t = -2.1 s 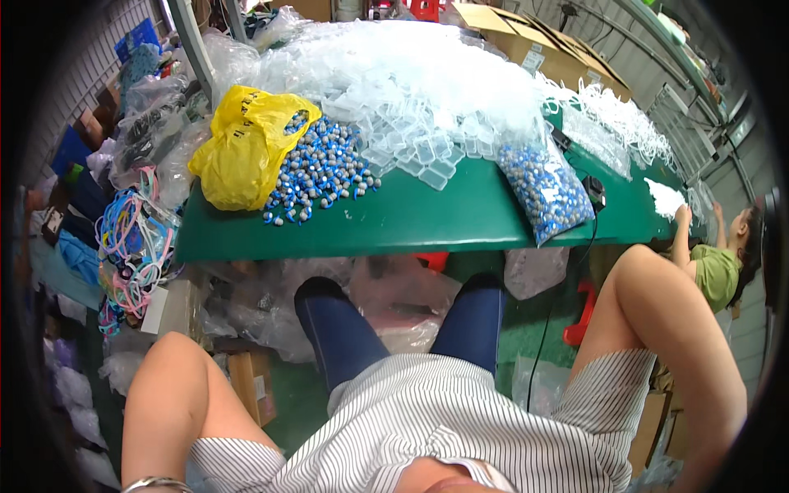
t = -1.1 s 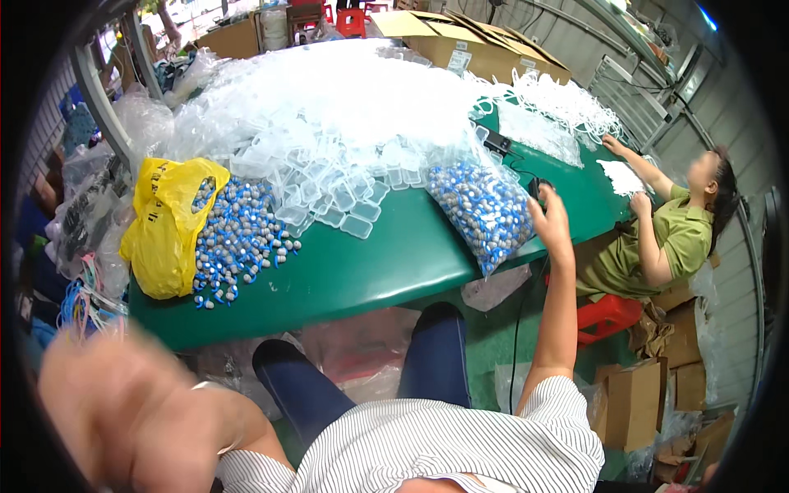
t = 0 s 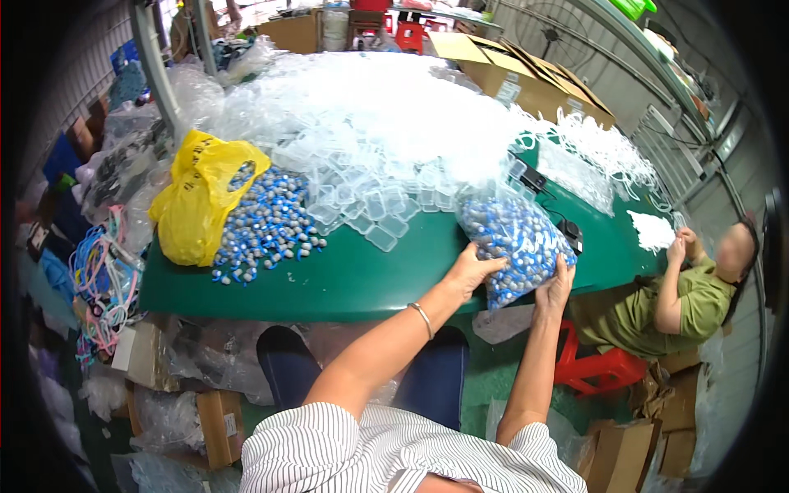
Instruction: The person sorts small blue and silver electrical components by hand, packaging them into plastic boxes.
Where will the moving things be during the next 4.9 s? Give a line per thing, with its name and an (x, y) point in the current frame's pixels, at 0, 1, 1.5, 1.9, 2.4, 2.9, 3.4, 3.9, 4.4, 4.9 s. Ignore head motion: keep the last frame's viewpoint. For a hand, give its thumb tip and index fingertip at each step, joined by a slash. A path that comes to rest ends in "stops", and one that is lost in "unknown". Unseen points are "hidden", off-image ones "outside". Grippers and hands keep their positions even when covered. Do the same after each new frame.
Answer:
clear bag of blue and silver components: (514, 242) (547, 237) (538, 214) (528, 212) (514, 214) (523, 198) (493, 202) (503, 200) (512, 208) (508, 205)
left hand: (507, 261)/(497, 241) (544, 264)/(549, 251) (543, 243)/(553, 241) (539, 226)/(552, 228) (528, 219)/(546, 223) (530, 206)/(556, 218) (528, 201)/(555, 217) (536, 198)/(559, 221) (530, 258)/(535, 259) (502, 248)/(500, 236)
right hand: (559, 254)/(568, 245) (617, 221)/(619, 210) (608, 179)/(608, 169) (593, 172)/(589, 159) (566, 192)/(574, 199) (585, 144)/(583, 153) (543, 140)/(547, 141) (566, 161)/(571, 169) (576, 151)/(583, 155) (551, 143)/(552, 149)

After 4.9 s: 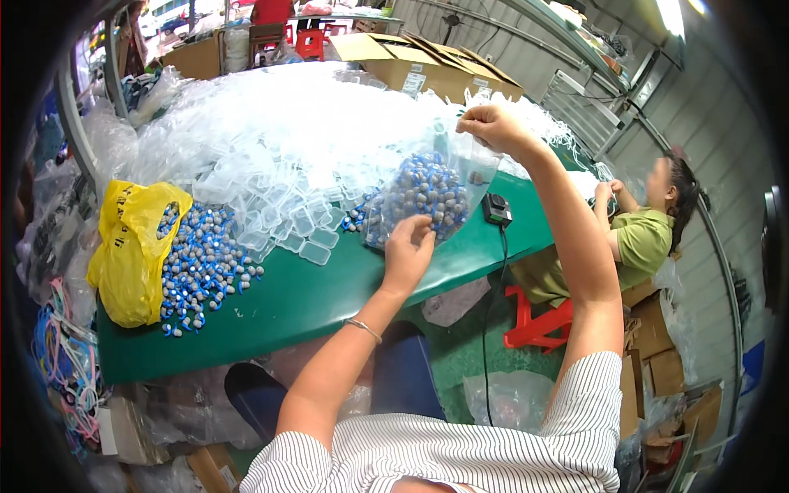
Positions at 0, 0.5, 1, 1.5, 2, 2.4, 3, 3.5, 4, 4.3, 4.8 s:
clear bag of blue and silver components: (428, 191) (434, 191) (414, 201) (437, 187) (435, 180) (441, 186) (442, 188) (447, 188) (449, 194) (447, 191) (442, 190)
left hand: (431, 234)/(427, 222) (463, 195)/(439, 165) (455, 177)/(454, 173) (453, 277)/(463, 265) (459, 283)/(469, 260) (458, 280)/(466, 250) (455, 277)/(461, 257) (457, 278)/(464, 262) (456, 288)/(463, 274) stops
right hand: (460, 123)/(461, 129) (465, 134)/(462, 141) (450, 187)/(454, 143) (489, 128)/(487, 123) (491, 104)/(484, 100) (495, 106)/(484, 105) (472, 169)/(468, 168) (479, 167)/(473, 165) (493, 165)/(475, 163) (495, 166)/(481, 161) (494, 153)/(485, 148)

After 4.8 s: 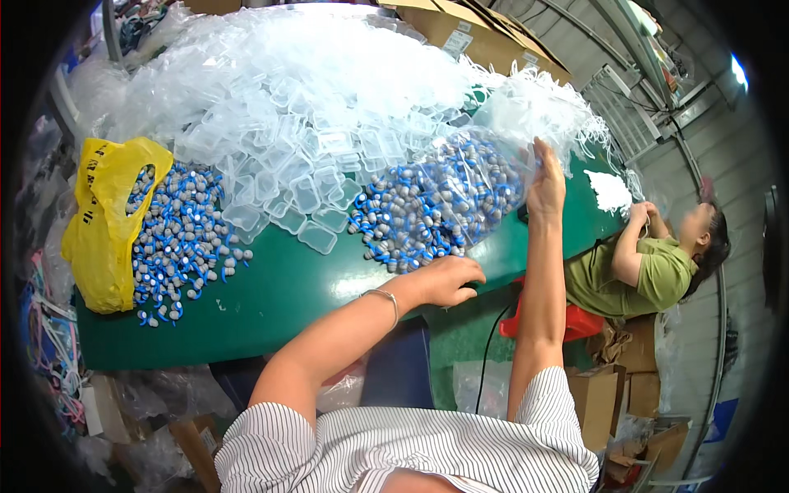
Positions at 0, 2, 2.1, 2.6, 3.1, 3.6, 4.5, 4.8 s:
left hand: (471, 292)/(480, 280) (435, 315)/(441, 312) (432, 318)/(439, 315) (394, 324)/(406, 315) (412, 337)/(424, 327) (408, 328)/(417, 317) (306, 326)/(307, 320) (238, 265)/(232, 254)
right hand: (549, 148)/(539, 138) (485, 246)/(496, 230) (486, 247)/(497, 231) (410, 158)/(412, 135) (338, 62)/(363, 48) (301, 114)/(317, 85) (325, 301)/(312, 272) (316, 290)/(305, 268)

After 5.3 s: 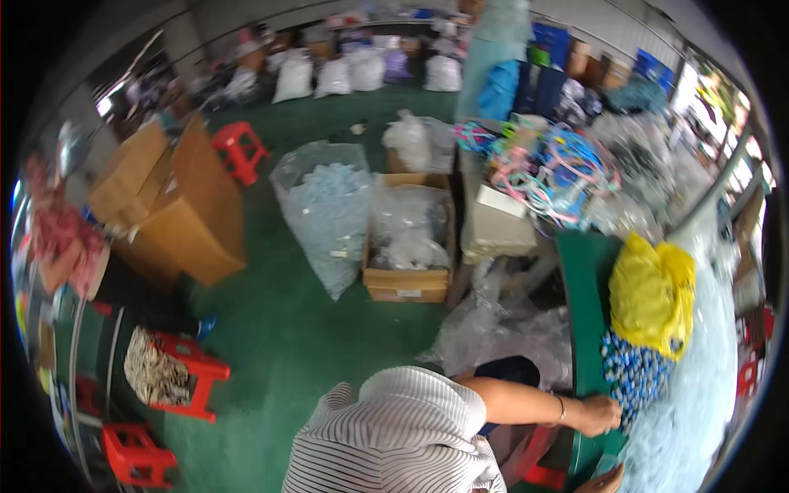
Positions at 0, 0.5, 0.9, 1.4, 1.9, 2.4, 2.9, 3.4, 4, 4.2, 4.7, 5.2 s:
right hand: (614, 469)/(619, 469) (615, 461)/(613, 462) (613, 460)/(614, 460) (608, 458)/(606, 461) (604, 463)/(604, 463) (605, 463)/(605, 464) (604, 463)/(604, 463) (609, 459)/(611, 456) (602, 471)/(602, 469) stops

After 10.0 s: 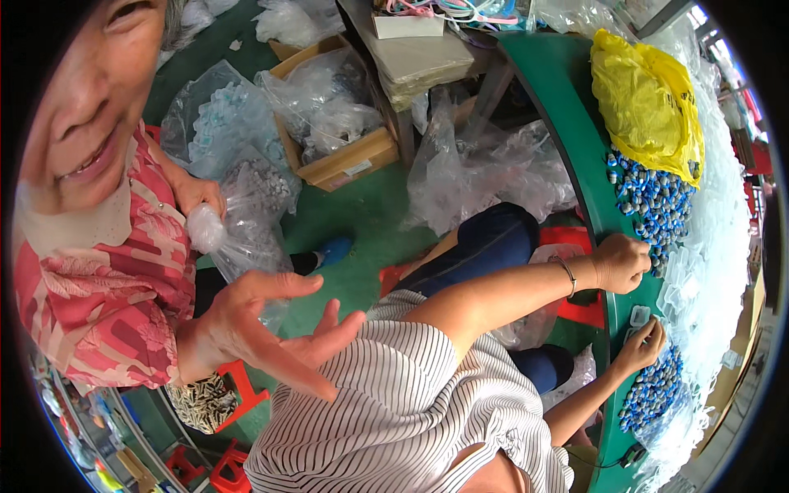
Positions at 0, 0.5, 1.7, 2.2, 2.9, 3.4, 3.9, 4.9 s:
small blue and silver component: hidden hidden hidden (473, 296) (485, 302) (480, 285) (452, 263) hidden
left hand: (638, 275)/(636, 275) (638, 271)/(637, 271) (485, 318)/(490, 316) (471, 305)/(475, 302) (481, 308)/(488, 303) (481, 292)/(486, 286) (453, 268)/(455, 262) (449, 235)/(447, 213)
right hand: (654, 323)/(656, 318) (653, 320)/(656, 315) (643, 322)/(649, 317) (554, 311)/(560, 315) (506, 308)/(504, 306) (506, 306)/(506, 304) (510, 302)/(512, 302) (507, 299)/(509, 297)

